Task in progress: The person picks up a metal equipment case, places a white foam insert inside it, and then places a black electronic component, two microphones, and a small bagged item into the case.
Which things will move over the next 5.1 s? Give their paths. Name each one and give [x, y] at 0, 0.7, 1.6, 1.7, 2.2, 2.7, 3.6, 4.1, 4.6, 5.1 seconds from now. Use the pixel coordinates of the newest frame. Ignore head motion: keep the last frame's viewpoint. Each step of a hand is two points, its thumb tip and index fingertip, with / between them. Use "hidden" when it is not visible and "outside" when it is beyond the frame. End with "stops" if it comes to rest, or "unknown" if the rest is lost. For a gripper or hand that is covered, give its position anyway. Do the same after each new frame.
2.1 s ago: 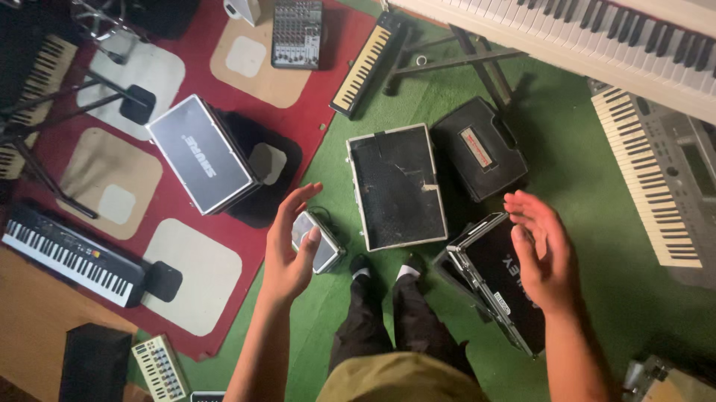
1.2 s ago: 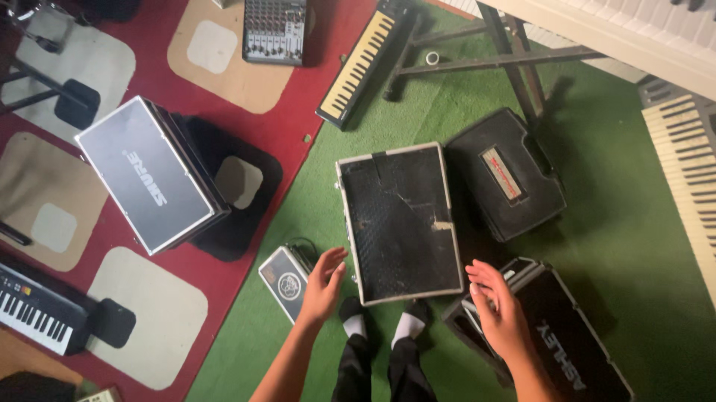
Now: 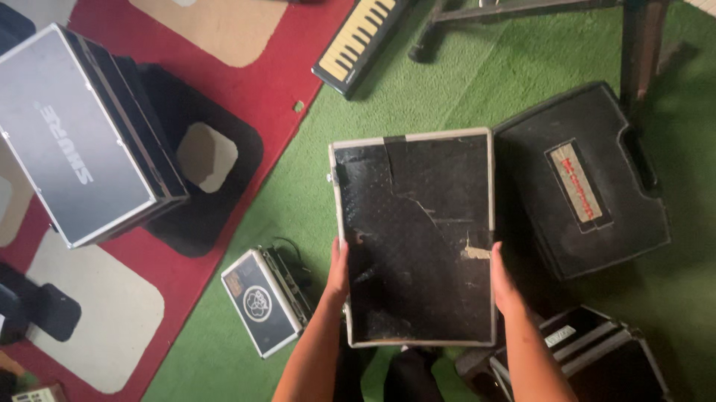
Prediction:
black metal equipment case with silver trim: [416, 238] [416, 323] hidden hidden hidden hidden hidden hidden hidden hidden
left hand: [343, 240]/[344, 234] [287, 377]/[267, 303] unknown
right hand: [500, 244]/[486, 248] [554, 369]/[538, 344] unknown

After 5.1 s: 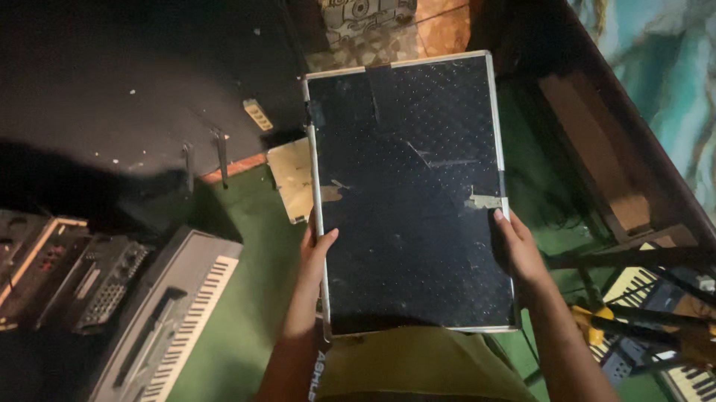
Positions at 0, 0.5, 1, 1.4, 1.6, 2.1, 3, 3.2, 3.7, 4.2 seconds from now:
black metal equipment case with silver trim: [411, 194] [408, 189] [407, 186] [408, 185] [414, 181] [513, 177] [670, 98] [659, 100] [656, 103] [673, 92]
left hand: [335, 230]/[325, 214] [334, 223]/[316, 201] [336, 215]/[321, 193] [336, 221]/[322, 201] [336, 212]/[328, 198] [438, 161]/[435, 151] [616, 54]/[610, 53] [607, 60]/[604, 59] [599, 67]/[594, 58] [621, 55]/[626, 38]
right hand: [500, 213]/[486, 207] [493, 204]/[483, 197] [496, 198]/[486, 190] [495, 205]/[485, 201] [505, 202]/[494, 202] [583, 236]/[572, 230] outside/[704, 147] [706, 147]/[689, 150] [700, 151]/[692, 161] [641, 184]/[654, 213]

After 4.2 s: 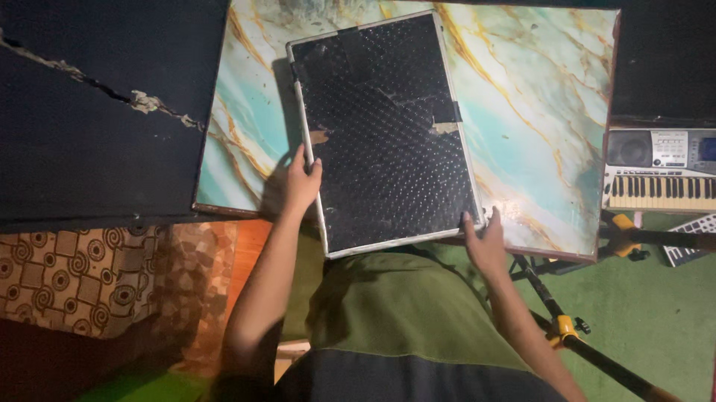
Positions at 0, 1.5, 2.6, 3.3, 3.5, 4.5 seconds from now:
black metal equipment case with silver trim: [384, 134] [390, 128] [407, 119] [406, 123] [409, 127] [411, 132]
left hand: [320, 160]/[303, 141] [317, 182]/[316, 156] [359, 195]/[350, 177] [305, 184]/[283, 170] [306, 183]/[285, 171] [266, 125]/[252, 107]
right hand: [466, 216]/[497, 207] [406, 258]/[406, 223] [501, 194]/[519, 167] [486, 216]/[501, 200] [489, 218]/[502, 202] [561, 154]/[605, 130]

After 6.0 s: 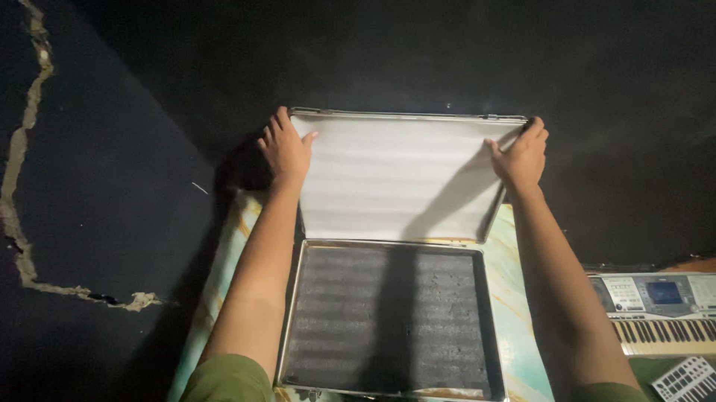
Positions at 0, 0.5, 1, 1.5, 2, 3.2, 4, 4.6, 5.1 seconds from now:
black metal equipment case with silver trim: [394, 274] [398, 279] [397, 281] [397, 281] [397, 281] [393, 295] [407, 298] stops
left hand: [312, 133]/[281, 110] [365, 200]/[359, 181] [374, 198]/[381, 143] [320, 209]/[331, 165] [354, 258]/[346, 224] [295, 357]/[280, 328] [363, 366]/[357, 328] outside outside
right hand: [486, 144]/[537, 118] [429, 195]/[435, 191] [424, 188]/[432, 144] [457, 210]/[472, 160] [452, 272]/[467, 236] [482, 378]/[500, 346] outside/[513, 378] outside outside

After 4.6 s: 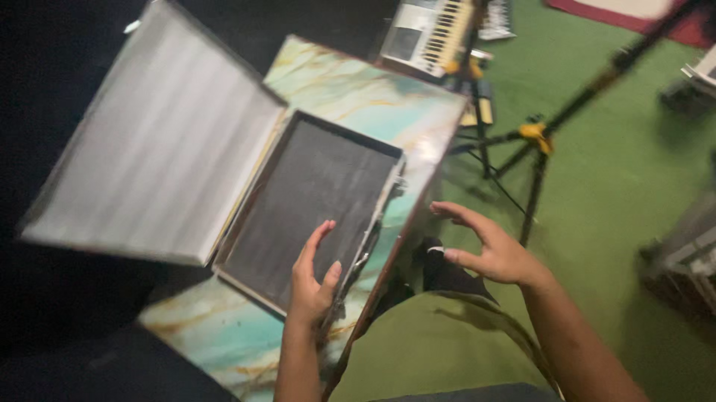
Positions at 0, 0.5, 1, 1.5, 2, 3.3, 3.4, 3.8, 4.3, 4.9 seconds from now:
left hand: [338, 262]/[325, 222] [495, 296]/[502, 224] outside outside outside outside outside outside outside outside
right hand: [446, 255]/[439, 203] [581, 344]/[601, 262] outside outside outside outside outside outside outside outside

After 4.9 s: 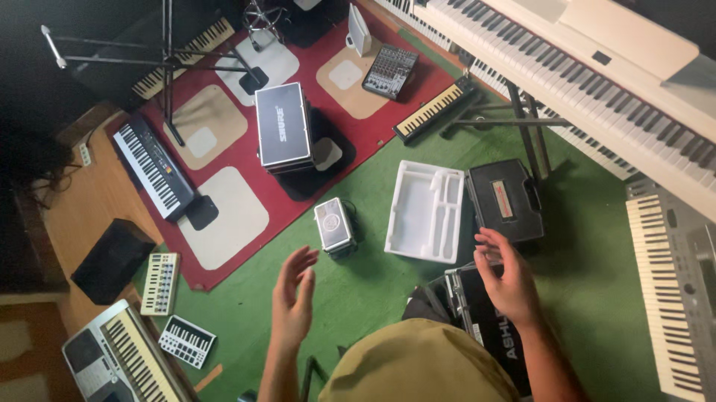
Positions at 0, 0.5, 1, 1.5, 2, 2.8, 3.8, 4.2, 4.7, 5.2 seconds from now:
white molded foam insert: [425, 211] [425, 211] [425, 211] [425, 211] [425, 211] [425, 211] [422, 206] [427, 182] [429, 159] [434, 168]
left hand: [310, 269]/[307, 246] [358, 193]/[355, 173] [394, 144]/[394, 131] [402, 173]/[401, 165] [387, 201]/[385, 197] [397, 219]/[387, 213] [378, 204]/[372, 193] [364, 201]/[356, 180] [339, 184]/[330, 157] [344, 193]/[335, 165]
right hand: [477, 252]/[483, 229] [507, 207]/[516, 186] [502, 190]/[512, 175] [460, 205]/[470, 193] [454, 221]/[462, 213] [445, 232]/[462, 231] [460, 237]/[465, 236] [473, 215]/[482, 207] [486, 227]/[498, 210] [500, 247]/[508, 226]

